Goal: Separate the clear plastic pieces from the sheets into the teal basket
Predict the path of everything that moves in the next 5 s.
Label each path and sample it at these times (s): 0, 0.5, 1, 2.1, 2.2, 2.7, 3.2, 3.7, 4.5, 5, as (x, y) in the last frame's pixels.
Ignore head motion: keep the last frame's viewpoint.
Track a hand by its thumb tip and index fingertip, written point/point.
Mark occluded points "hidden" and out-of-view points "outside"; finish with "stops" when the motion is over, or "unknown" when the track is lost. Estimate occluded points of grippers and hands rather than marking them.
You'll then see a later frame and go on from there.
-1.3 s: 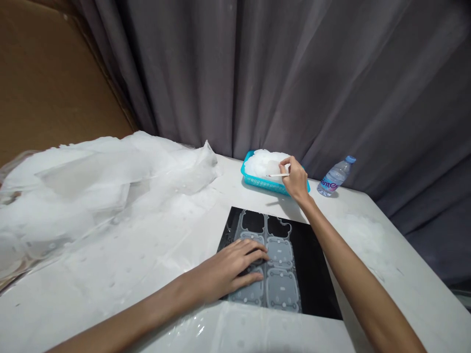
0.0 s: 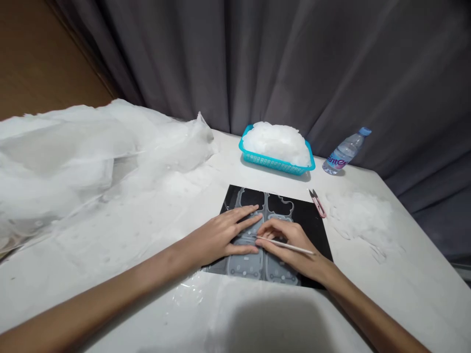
white pen-shaped craft tool: (286, 245) (288, 254) (281, 270) (283, 265) (289, 265) (328, 229) (286, 256) (265, 209) (294, 216) (286, 205)
clear plastic cut-out piece: (249, 229) (249, 229) (249, 229) (247, 224) (248, 223) (280, 201) (256, 234) (268, 240) (260, 227) (262, 224)
clear die-cut plastic sheet: (263, 244) (263, 244) (263, 244) (263, 244) (263, 244) (264, 246) (263, 250) (267, 246) (264, 254) (264, 254)
left hand: (257, 253)/(264, 216) (260, 257)/(264, 215) (259, 258)/(265, 217) (258, 236)/(243, 213) (257, 235)/(242, 217) (257, 215)/(244, 214) (260, 225)/(249, 226) (258, 244)/(259, 251) (255, 205)/(256, 220) (261, 220)/(262, 221)
right hand: (260, 242)/(260, 241) (257, 246)/(257, 249) (256, 247)/(251, 250) (258, 242)/(247, 229) (266, 229)/(256, 223) (294, 205)/(287, 208) (276, 220)/(264, 212) (272, 196)/(267, 201) (269, 211)/(270, 214) (271, 209)/(275, 212)

